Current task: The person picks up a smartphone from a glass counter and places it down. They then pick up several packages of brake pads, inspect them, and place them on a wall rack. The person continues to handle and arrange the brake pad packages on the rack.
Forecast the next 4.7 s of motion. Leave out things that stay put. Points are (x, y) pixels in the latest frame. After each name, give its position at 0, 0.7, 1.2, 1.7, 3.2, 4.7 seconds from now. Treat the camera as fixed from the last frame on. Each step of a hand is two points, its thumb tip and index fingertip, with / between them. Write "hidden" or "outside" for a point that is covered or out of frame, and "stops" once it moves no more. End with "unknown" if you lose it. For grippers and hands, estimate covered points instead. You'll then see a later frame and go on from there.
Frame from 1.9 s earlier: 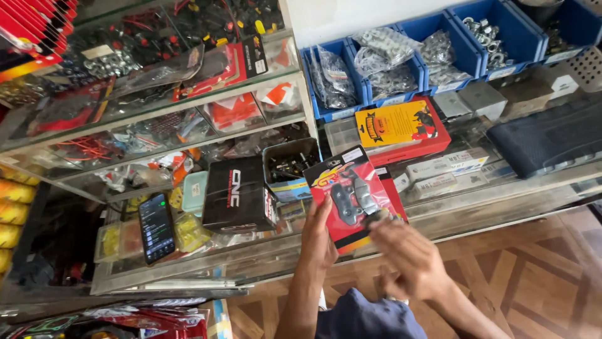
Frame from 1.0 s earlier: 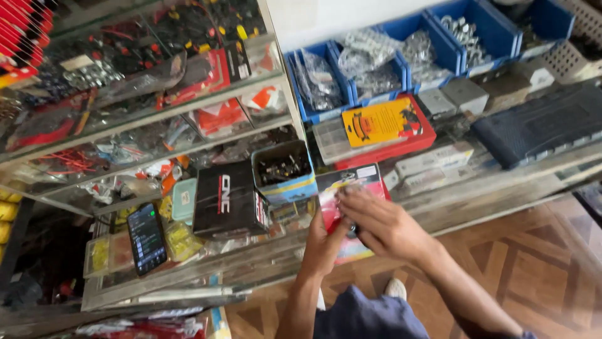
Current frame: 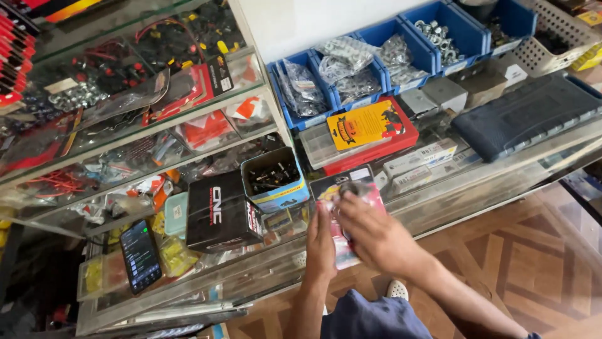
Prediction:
red brake pad package with gray pads: (346, 218) (341, 176) (343, 188) (314, 200) outside outside
red brake pad package with long dark pads: (362, 179) (362, 179) (362, 179) (362, 179) (362, 179) (385, 192)
dark gray wiping cloth: (350, 194) (340, 173) (316, 180) (344, 205) (212, 38) (393, 188)
left hand: (321, 210)/(338, 202) (345, 202)/(342, 181) (303, 208)/(312, 182) (313, 218)/(319, 190) outside (350, 202)/(342, 206)
right hand: (356, 241)/(338, 213) (348, 235)/(336, 194) (319, 256)/(309, 193) (344, 271)/(330, 220) outside (381, 192)/(389, 195)

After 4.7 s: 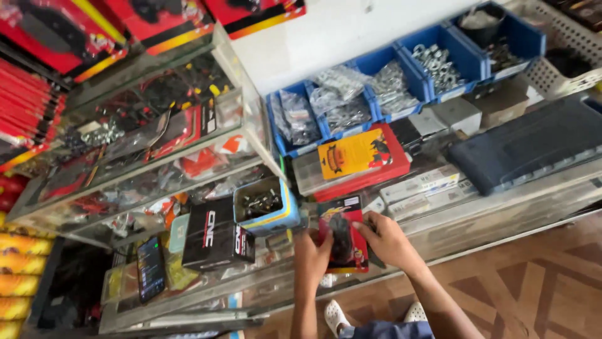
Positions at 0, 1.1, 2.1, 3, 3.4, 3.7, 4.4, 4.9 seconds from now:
red brake pad package with long dark pads: (342, 235) (329, 217) (348, 211) (336, 218) (341, 223) (340, 227) (327, 221) (333, 210)
dark gray wiping cloth: (371, 224) (331, 219) (286, 202) (300, 205) (309, 212) (317, 208) (314, 203) (293, 231)
left hand: (329, 235)/(324, 237) (296, 220)/(308, 211) (287, 225)/(305, 207) (289, 224)/(305, 211) (290, 227)/(305, 217) (293, 229)/(311, 219) (282, 221)/(298, 207) (277, 213)/(299, 201)
right hand: (358, 228)/(367, 231) (322, 258)/(323, 219) (274, 271)/(279, 221) (301, 260)/(295, 228) (314, 248)/(310, 224) (308, 258)/(317, 216) (301, 256)/(310, 209) (300, 287)/(292, 248)

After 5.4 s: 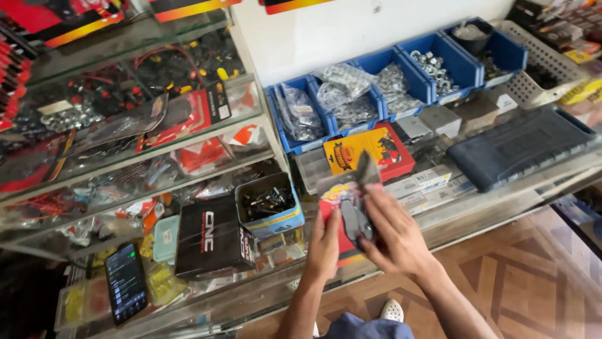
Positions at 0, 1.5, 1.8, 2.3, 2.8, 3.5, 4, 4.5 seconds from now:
red brake pad package with long dark pads: (348, 215) (350, 197) (355, 218) (342, 214) (343, 198) (356, 189) (334, 207) (197, 55)
dark gray wiping cloth: (365, 179) (370, 198) (375, 172) (367, 156) (375, 164) (328, 168) (335, 184) (286, 99)
left hand: (334, 212)/(343, 205) (360, 215)/(364, 197) (344, 228)/(359, 219) (329, 217)/(351, 201) (326, 206)/(344, 194) (330, 205)/(348, 185) (325, 217)/(329, 169) (235, 76)/(123, 4)
right hand: (363, 242)/(364, 199) (365, 264)/(365, 215) (354, 231)/(366, 180) (343, 232)/(358, 179) (351, 230)/(371, 179) (331, 250)/(330, 193) (348, 257)/(344, 208) (269, 81)/(268, 10)

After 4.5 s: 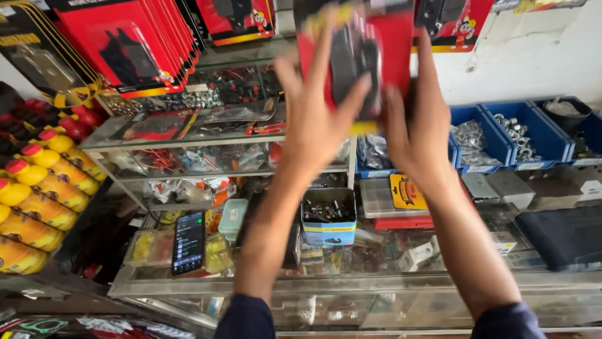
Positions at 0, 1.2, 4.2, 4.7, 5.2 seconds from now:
red brake pad package with long dark pads: (356, 66) (341, 12) stops
left hand: (370, 86)/(332, 27) outside (401, 115)/(380, 85) (400, 119)/(378, 91) (394, 121)/(373, 91)
right hand: (396, 93)/(419, 46) (359, 19)/(355, 1) unknown

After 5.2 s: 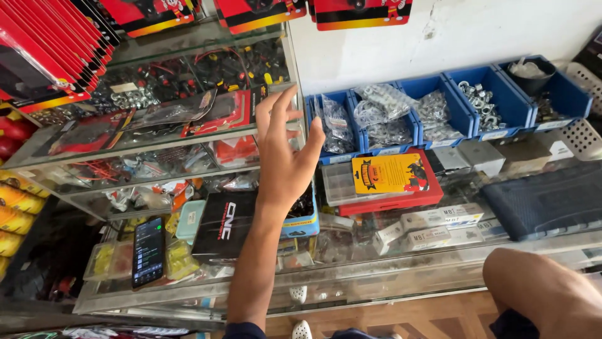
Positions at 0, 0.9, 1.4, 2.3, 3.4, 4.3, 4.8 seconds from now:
dark gray wiping cloth: hidden (449, 115) (396, 63) (390, 88) (400, 81) (423, 217) (439, 245)
red brake pad package with wide pads: (362, 11) (362, 11) outside outside (352, 48) (361, 250) (359, 268)
left hand: (320, 123)/(297, 88) (320, 65)/(292, 29) (338, 40)/(309, 6) outside (314, 16)/(304, 5) (346, 239)/(343, 239) (344, 197)/(324, 184)
right hand: outside (473, 67)/(464, 67) outside outside (413, 13)/(426, 14) (415, 222)/(418, 211) (398, 74)/(407, 52)

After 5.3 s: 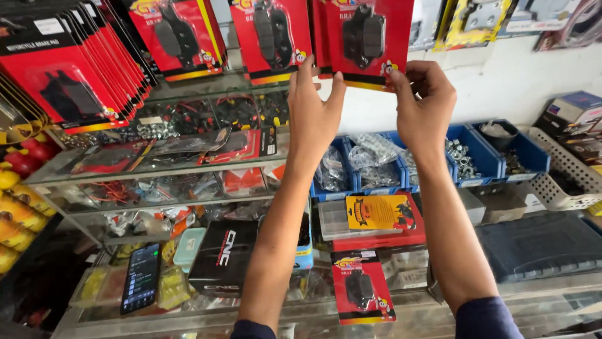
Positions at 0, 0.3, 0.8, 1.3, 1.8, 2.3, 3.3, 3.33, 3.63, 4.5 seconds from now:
red brake pad package with wide pads: (363, 36) (366, 46) (380, 94) (365, 290) (368, 289) (368, 289) (368, 289) (368, 289) hidden hidden
red brake pad package with dark pads: hidden hidden hidden hidden (365, 71) (355, 64) (370, 259) (369, 266) (365, 282) (368, 291)
left hand: (340, 79)/(316, 60) (336, 74)/(331, 65) (347, 83)/(346, 73) (349, 305)/(344, 297) (339, 165)/(321, 142) (333, 86)/(324, 73) (358, 279)/(358, 266) (357, 289)/(358, 277) (351, 298)/(340, 274) (345, 74)/(337, 70)
right hand: (395, 77)/(400, 73) (407, 77)/(409, 74) (432, 89)/(437, 87) (396, 312)/(398, 322) (405, 117)/(413, 106) (374, 75)/(371, 67) (403, 275)/(408, 288) (397, 284)/(406, 302) (386, 295)/(400, 310) (371, 64)/(378, 59)

